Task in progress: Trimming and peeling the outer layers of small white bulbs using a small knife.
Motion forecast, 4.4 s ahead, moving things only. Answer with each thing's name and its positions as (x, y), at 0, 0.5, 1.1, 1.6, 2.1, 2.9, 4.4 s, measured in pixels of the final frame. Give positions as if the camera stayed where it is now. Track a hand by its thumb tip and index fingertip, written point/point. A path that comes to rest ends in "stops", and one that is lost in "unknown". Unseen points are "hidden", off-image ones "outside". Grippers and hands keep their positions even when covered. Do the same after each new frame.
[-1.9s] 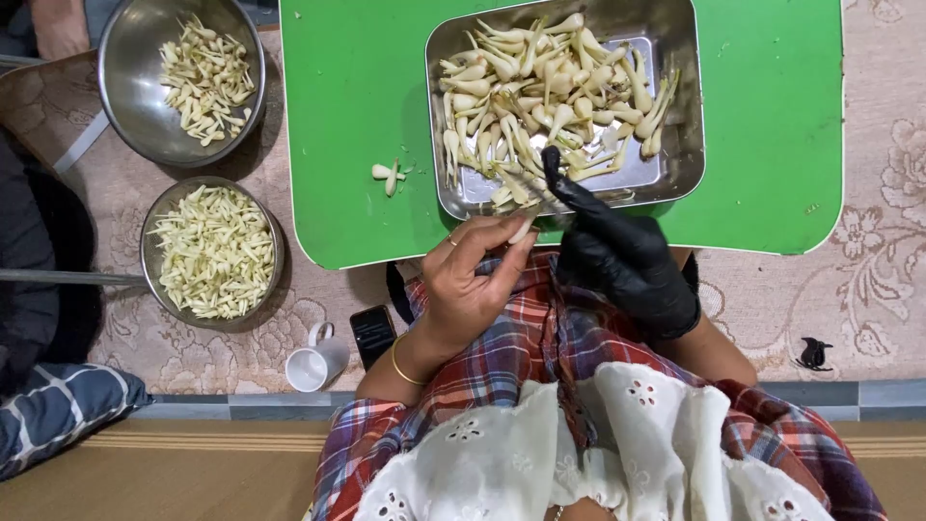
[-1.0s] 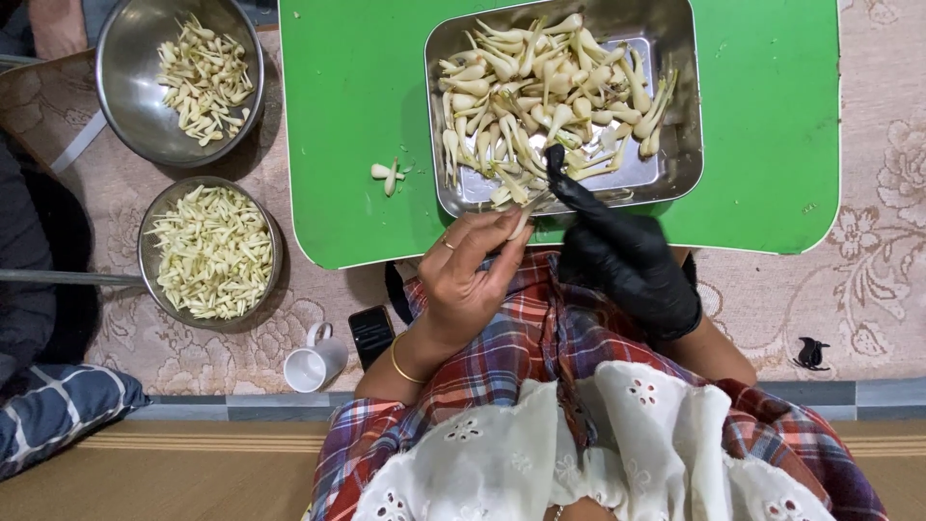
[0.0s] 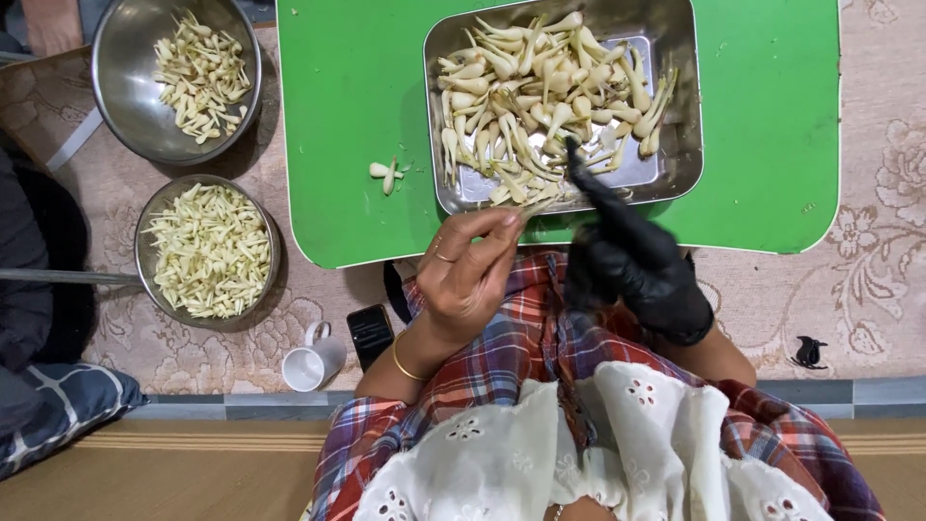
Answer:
small knife with yellow handle: (582, 214) (555, 240) (572, 236) (555, 236) (605, 208) (589, 195) (551, 228)
slender white bulb: (524, 214) (538, 228) (533, 218) (523, 212) (520, 209) (515, 221) (522, 222)
left hand: (522, 224)/(524, 226) (532, 235)/(537, 233) (524, 228)/(532, 223) (511, 233)/(529, 220) (515, 212)/(516, 209) (523, 220)/(512, 217) (526, 231)/(521, 212)
right hand: (598, 233)/(585, 186) (584, 258)/(569, 214) (575, 258)/(554, 179) (566, 259)/(539, 207) (586, 239)/(598, 172) (576, 240)/(560, 196) (564, 263)/(547, 214)

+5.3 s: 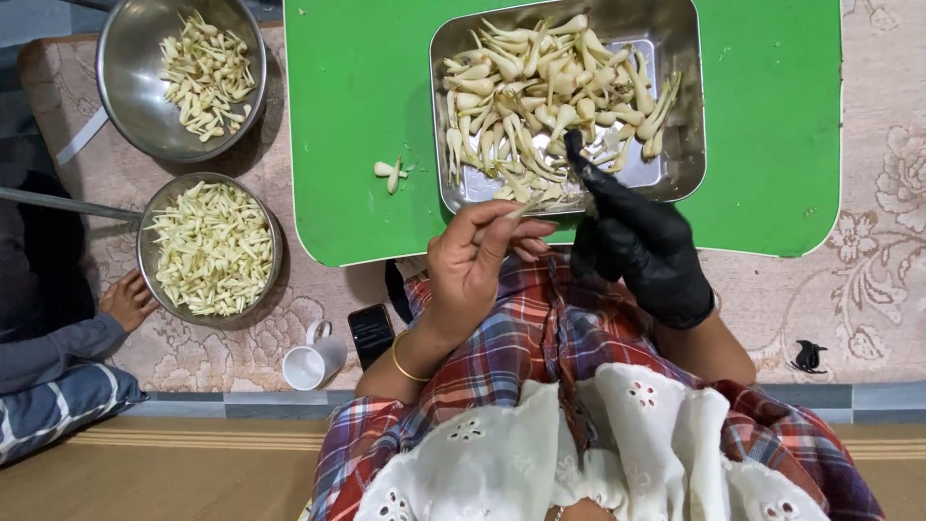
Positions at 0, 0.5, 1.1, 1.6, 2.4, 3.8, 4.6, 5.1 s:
small knife with yellow handle: (589, 198) (590, 208) (537, 244) (539, 228) (616, 162) (580, 192) (531, 225) (549, 221)
slender white bulb: (521, 211) (526, 216) (528, 219) (529, 229) (515, 216) (530, 220) (524, 226) (523, 217)
left hand: (509, 221)/(525, 211) (512, 224)/(529, 216) (514, 228)/(525, 204) (530, 239)/(523, 210) (510, 222)/(519, 205) (530, 240)/(528, 206) (524, 236)/(517, 210) (519, 238)/(514, 205)
right hand: (592, 228)/(579, 178) (578, 251)/(561, 197) (554, 252)/(543, 199) (544, 248)/(533, 213) (625, 182)/(595, 161) (575, 210)/(566, 172) (539, 246)/(528, 216) (570, 230)/(540, 199)

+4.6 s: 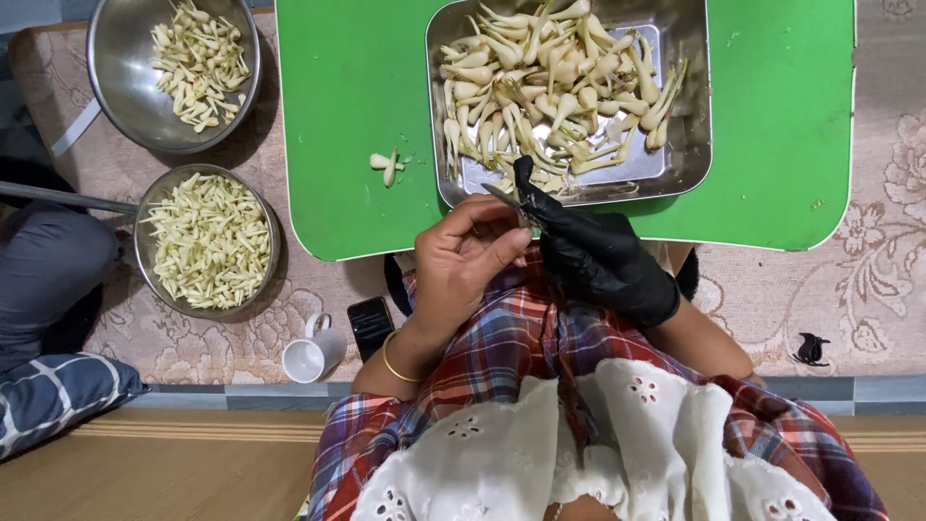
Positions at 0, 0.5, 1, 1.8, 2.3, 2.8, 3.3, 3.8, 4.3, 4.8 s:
small knife with yellow handle: (531, 221) (549, 216) (573, 188) (559, 196) (530, 220) (537, 225) (561, 206) (584, 179) (591, 195) (582, 186)
left hand: (523, 233)/(517, 205) (519, 235)/(513, 201) (524, 236)/(517, 208) (521, 230)/(520, 206) (524, 234)/(526, 216) (513, 232)/(523, 217) (522, 228)/(534, 201) (527, 224)/(534, 190) (524, 225)/(530, 201) (519, 224)/(526, 203)
right hand: (540, 243)/(528, 212) (572, 226)/(540, 193) (576, 225)/(561, 191) (576, 214)/(561, 177) (548, 240)/(532, 207) (555, 236)/(543, 186) (580, 239)/(568, 206) (591, 213)/(585, 173) (559, 232)/(555, 187) (555, 227)/(552, 196)

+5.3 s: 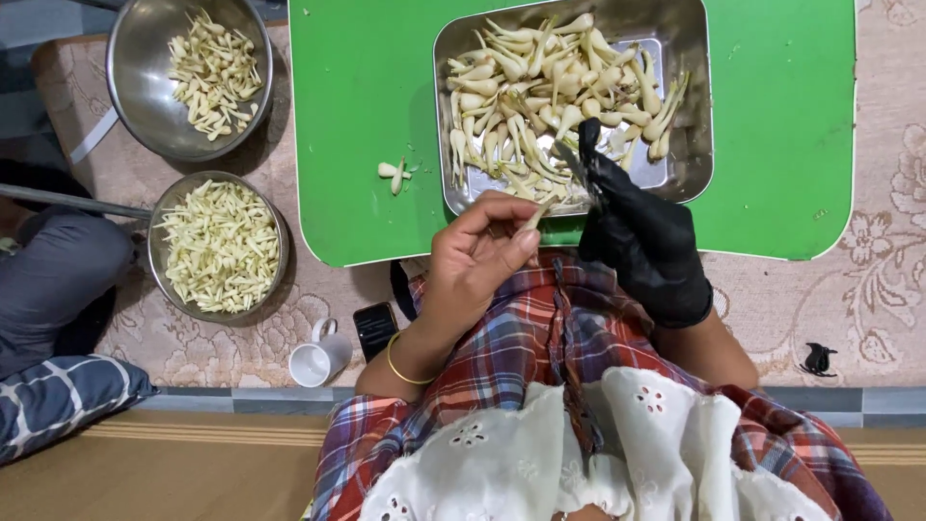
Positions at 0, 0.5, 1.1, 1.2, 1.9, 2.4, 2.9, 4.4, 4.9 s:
small knife with yellow handle: (592, 190) (590, 202) (545, 235) (560, 222) (578, 216) (602, 213) (584, 209) (604, 173) (588, 197)
slender white bulb: (532, 220) (523, 226) (519, 219) (529, 215) (503, 225) (521, 216) (528, 186) (538, 218) (545, 227)
left hand: (532, 234)/(534, 209) (533, 235)/(526, 212) (512, 219)/(518, 222) (521, 220)/(525, 216) (507, 227)/(518, 228) (520, 206)/(540, 222) (540, 189)/(532, 167) (519, 216)/(554, 193) (527, 228)/(560, 196)
right hand: (582, 238)/(568, 194) (594, 238)/(590, 193) (569, 261)/(554, 210) (578, 251)/(556, 210) (584, 250)/(558, 187) (612, 247)/(581, 202) (585, 240)/(585, 175) (609, 217)/(602, 167) (603, 234)/(591, 182)

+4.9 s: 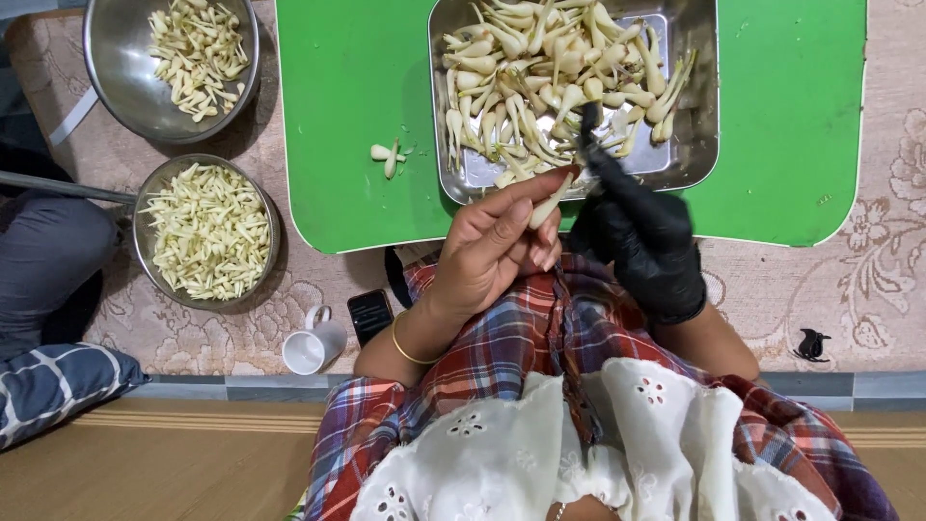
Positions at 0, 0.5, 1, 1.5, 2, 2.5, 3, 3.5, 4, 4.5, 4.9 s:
small knife with yellow handle: (590, 177) (555, 207) (485, 223) (477, 226) (471, 225) (485, 224) (579, 171) (624, 158) (541, 211) (562, 205) (563, 210)
slender white bulb: (546, 208) (421, 197) (441, 214) (353, 211) (274, 209) (202, 207) hidden hidden hidden hidden hidden
plump white bulb: (391, 162) (391, 162) (391, 162) (391, 162) (391, 162) (391, 162) (391, 162) (449, 169) (529, 178) (542, 187) (535, 182)
left hand: (527, 209)/(561, 175) (432, 202)/(435, 183) (435, 231)/(440, 217) (439, 239)/(442, 222) (436, 242)/(440, 223) (212, 213)/(202, 194) (314, 171)/(309, 164) (399, 149)/(392, 146) (490, 180)/(484, 175) (529, 202)/(545, 177) (522, 199)/(532, 166)
right hand: (607, 215)/(594, 161) (572, 249)/(560, 200) (527, 261)/(483, 214) (501, 269)/(493, 233) (490, 278)/(489, 240) (537, 262)/(485, 215) (573, 200)/(562, 158) (618, 190)/(615, 145) (589, 220)/(577, 167) (588, 219)/(561, 177) (575, 246)/(559, 183)

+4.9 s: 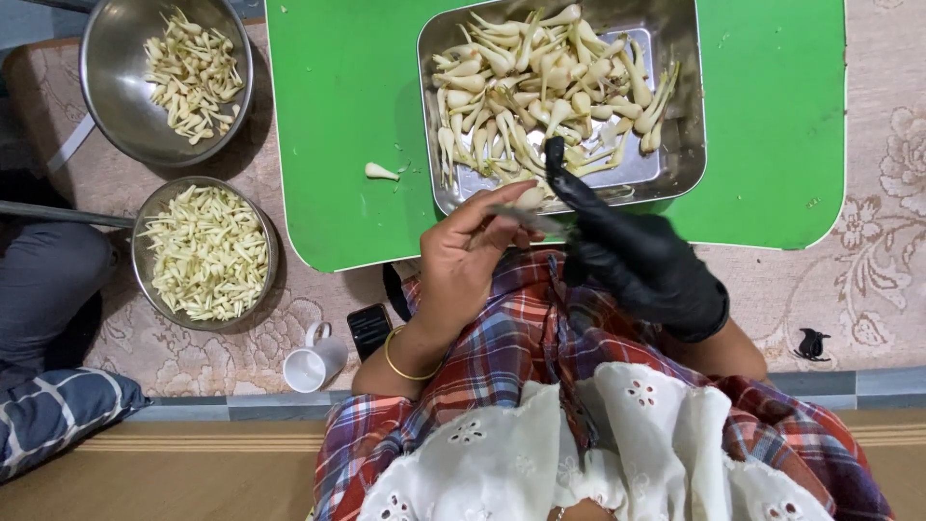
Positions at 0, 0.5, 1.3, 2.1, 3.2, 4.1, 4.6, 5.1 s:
small knife with yellow handle: (557, 227) (569, 218) (548, 257) (586, 202) (558, 209) (552, 246) (587, 189) (547, 222)
plump white bulb: (528, 200) (531, 200) (529, 235) (527, 228) (536, 232) (534, 225) (521, 218) (522, 204)
left hand: (516, 218)/(524, 185) (508, 218)/(525, 182) (529, 251)/(527, 224) (527, 240)/(536, 212) (524, 241)/(546, 226) (531, 248)/(532, 212) (513, 234)/(534, 207) (506, 243)/(522, 192)
right hand: (571, 262)/(552, 200) (586, 247)/(559, 197) (562, 277)/(534, 230) (597, 232)/(576, 194) (589, 244)/(557, 200) (578, 255)/(561, 216) (601, 213)/(580, 174) (563, 258)/(548, 214)

